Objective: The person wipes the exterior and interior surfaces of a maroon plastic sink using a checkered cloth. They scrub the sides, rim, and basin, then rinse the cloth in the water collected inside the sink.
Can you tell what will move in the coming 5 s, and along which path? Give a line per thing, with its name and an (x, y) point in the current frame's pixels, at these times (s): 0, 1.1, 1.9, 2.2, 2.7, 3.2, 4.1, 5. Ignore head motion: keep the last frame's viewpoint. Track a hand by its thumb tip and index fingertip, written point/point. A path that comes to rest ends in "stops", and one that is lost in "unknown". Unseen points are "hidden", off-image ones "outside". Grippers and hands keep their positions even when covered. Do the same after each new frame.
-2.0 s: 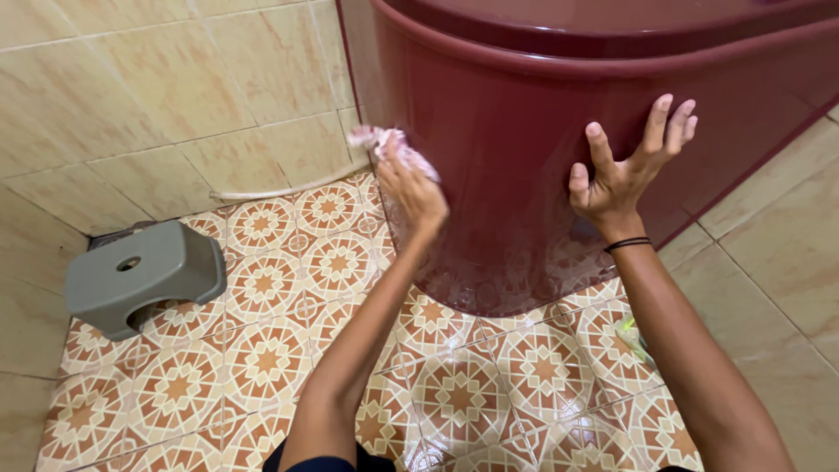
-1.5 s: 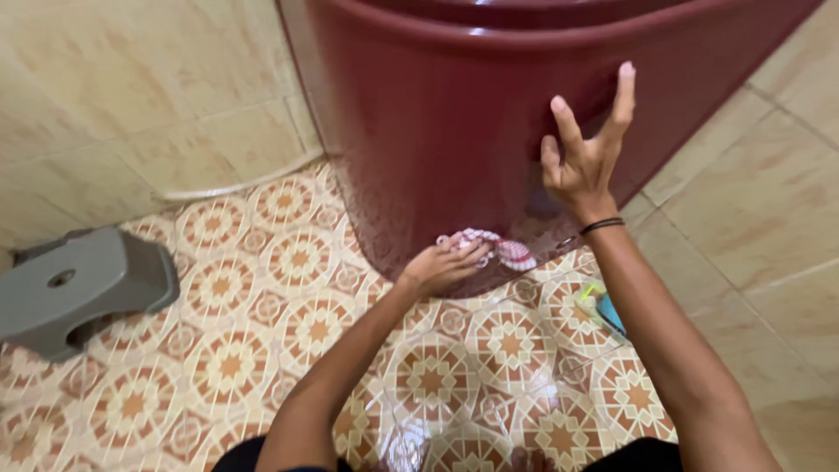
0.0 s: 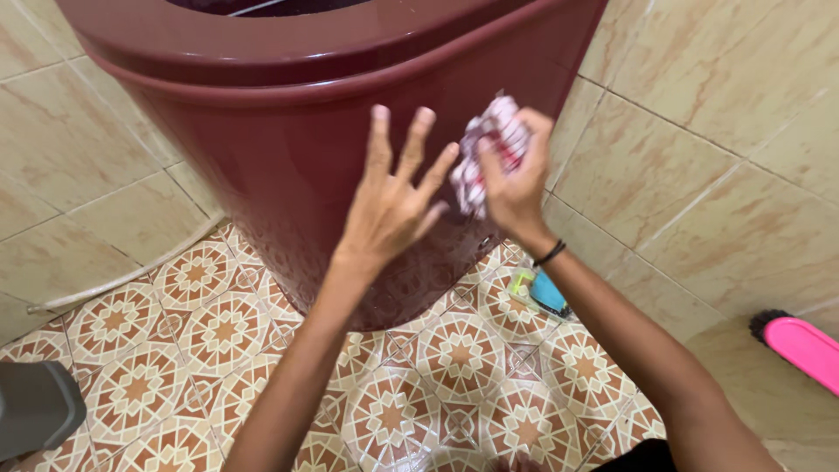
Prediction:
red and white checkered cloth: (488, 152) (488, 101) (334, 247) (332, 248) (337, 211) (307, 227) (326, 253) (223, 133)
left hand: (433, 207)/(446, 147) (301, 197)/(192, 82) (311, 205)/(218, 102) (313, 204)/(215, 101) (263, 151)/(245, 114) (222, 159)/(241, 118) (129, 167)/(116, 137) (103, 221)/(69, 220)
right hand: (488, 141)/(509, 116) (484, 101)/(487, 78) (332, 260)/(315, 253) (334, 260)/(317, 253) (339, 222)/(331, 214) (312, 239)/(298, 228) (284, 267)/(275, 263) (186, 161)/(173, 148)

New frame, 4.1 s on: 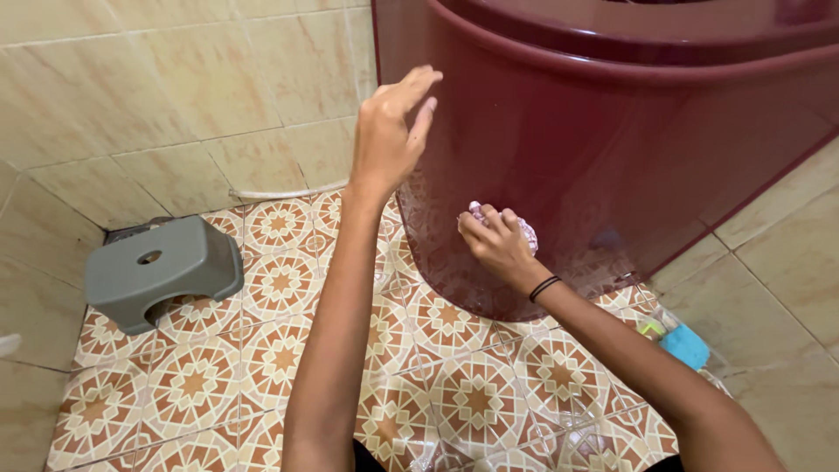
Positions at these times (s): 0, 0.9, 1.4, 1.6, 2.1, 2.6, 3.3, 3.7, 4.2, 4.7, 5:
red and white checkered cloth: (511, 227) (494, 92) (498, 224) (516, 187) (685, 170) (678, 175) (672, 176) (670, 177) (664, 181) stops
left hand: (429, 100)/(436, 73) (380, 140)/(364, 131) (407, 138)/(395, 129) (449, 131)/(444, 121) (631, 131)/(626, 66) (591, 148)/(588, 97) (617, 193)/(599, 117) (669, 78)/outside (713, 22)/outside (693, 135)/(734, 43) (742, 38)/outside
right hand: (469, 227)/(464, 220) (452, 110)/(447, 96) (467, 234)/(458, 223) (510, 199)/(504, 189) (679, 160)/(705, 139) (674, 162)/(701, 147) (666, 164)/(694, 147) (665, 167)/(695, 148) (656, 175)/(688, 152) stops

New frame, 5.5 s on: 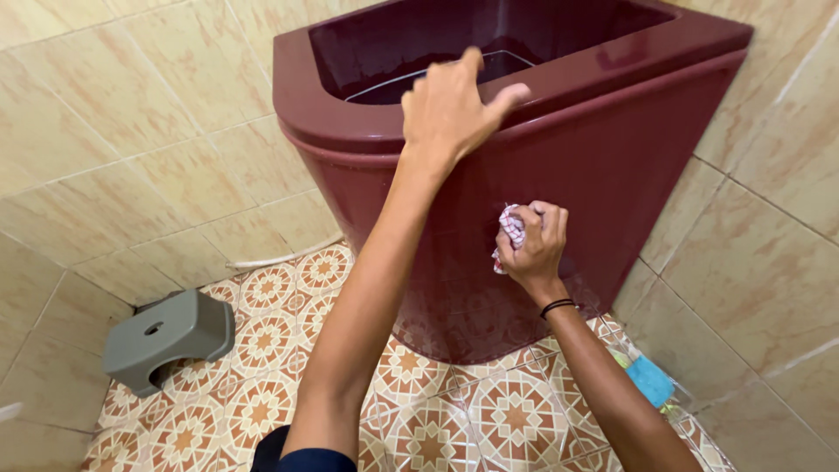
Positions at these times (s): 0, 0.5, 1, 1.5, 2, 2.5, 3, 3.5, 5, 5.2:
red and white checkered cloth: (510, 232) (510, 231) (510, 235) (509, 232) (599, 158) (359, 140) (330, 188) (398, 205) (244, 254) (263, 237)
left hand: (517, 111)/(469, 81) (527, 145)/(478, 95) (537, 129)/(475, 110) (527, 125)/(479, 94) (271, 132)/(268, 111) (231, 167)/(214, 147) (234, 179)/(215, 156) (261, 199)/(259, 189) (272, 183)/(324, 172) (308, 188)/(360, 173)
right hand: (506, 227)/(518, 208) (505, 227)/(517, 207) (505, 227)/(517, 209) (505, 227)/(516, 208) (616, 130)/(638, 124) (332, 140)/(331, 105) (335, 209)/(329, 197) (397, 220)/(395, 209) (225, 283)/(219, 258) (257, 245)/(251, 223)

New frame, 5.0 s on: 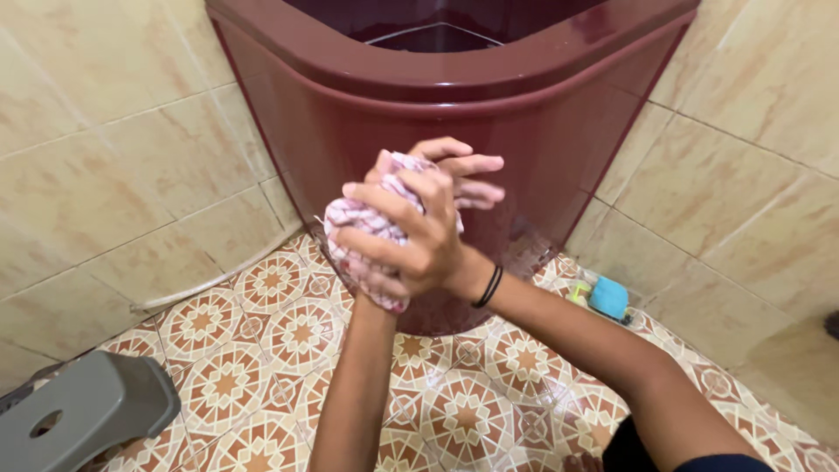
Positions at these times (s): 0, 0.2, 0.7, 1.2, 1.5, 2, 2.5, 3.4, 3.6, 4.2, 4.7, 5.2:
red and white checkered cloth: (380, 226) (421, 196) (561, 126) (599, 138) (583, 155) (584, 155) (623, 109) (624, 109) (620, 104) (645, 85) (551, 94) (640, 35)
left hand: (382, 142)/(436, 124) (430, 142)/(478, 120) (544, 141)/(545, 121) (578, 149)/(589, 127) (557, 153)/(560, 146) (557, 148)/(562, 134) (528, 267)/(518, 246) (493, 372)/(480, 367) (472, 388)/(463, 388) (537, 156)/(531, 155) (477, 92)/(478, 90) (415, 95)/(409, 73)
right hand: (359, 265)/(349, 236) (411, 207)/(406, 182) (548, 119)/(566, 97) (598, 125)/(615, 101) (593, 130)/(605, 110) (584, 132)/(608, 110) (638, 94)/(669, 81) (619, 105)/(655, 87) (622, 90)/(643, 80) (624, 99)/(640, 79) (542, 119)/(560, 85) (618, 58)/(643, 20)

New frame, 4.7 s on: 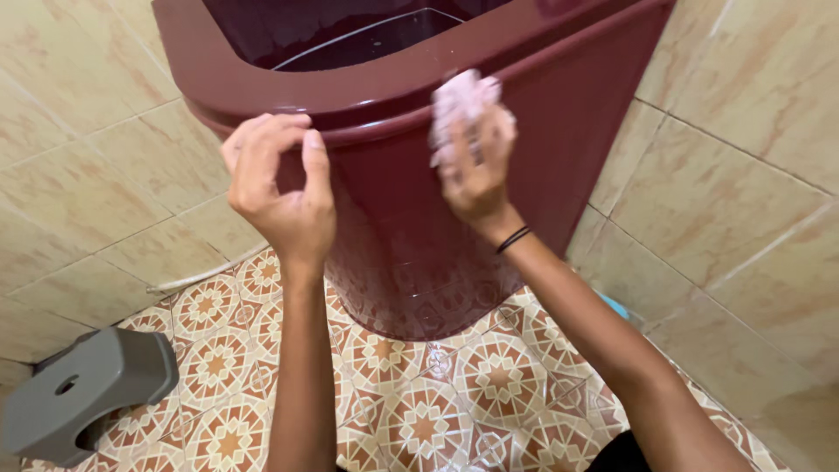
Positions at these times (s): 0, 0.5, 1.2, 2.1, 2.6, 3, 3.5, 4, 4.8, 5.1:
red and white checkered cloth: (461, 113) (570, 42) (482, 76) outside (589, 4) outside (494, 19) (385, 87) outside outside
left hand: (311, 131)/(306, 132) (270, 127)/(255, 106) (274, 105)/(264, 84) (315, 31)/(307, 55) (326, 67)/(322, 75) (335, 63)/(327, 72) (348, 54)/(334, 79) (334, 75)/(330, 83) (290, 57)/(297, 46) (289, 64)/(294, 59)
right hand: (457, 140)/(466, 104) (547, 69)/(571, 24) (473, 106)/(486, 65) (418, 4)/outside (578, 15)/outside outside (474, 37)/(494, 6) (371, 99)/(391, 66) outside (572, 3)/outside

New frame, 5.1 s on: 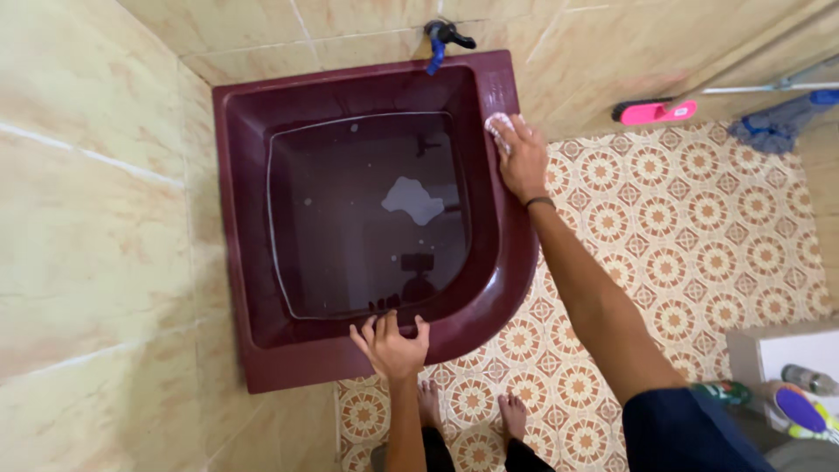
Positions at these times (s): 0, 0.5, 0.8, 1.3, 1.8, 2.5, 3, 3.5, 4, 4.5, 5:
red and white checkered cloth: (502, 132) (481, 273) (396, 331) (371, 351) (294, 381) (285, 294) (306, 379) (300, 366) (283, 297) (275, 223) (267, 265)
left hand: (413, 316)/(392, 309) (413, 322)/(395, 307) (400, 371)/(389, 348) (413, 368)/(381, 344) (292, 366)/(271, 353) (284, 279)/(263, 263) (307, 373)/(283, 359) (293, 357)/(276, 342) (274, 278)/(257, 265) (259, 200)/(245, 181) (261, 246)/(244, 223)
right hand: (502, 142)/(495, 122) (475, 283)/(472, 263) (385, 351)/(397, 322) (435, 341)/(428, 320) (429, 329)/(433, 323) (436, 326)/(443, 324) (435, 322)/(443, 321) (440, 321)/(447, 320) (445, 329)/(451, 324) (441, 338)/(446, 333) (432, 337)/(439, 336)

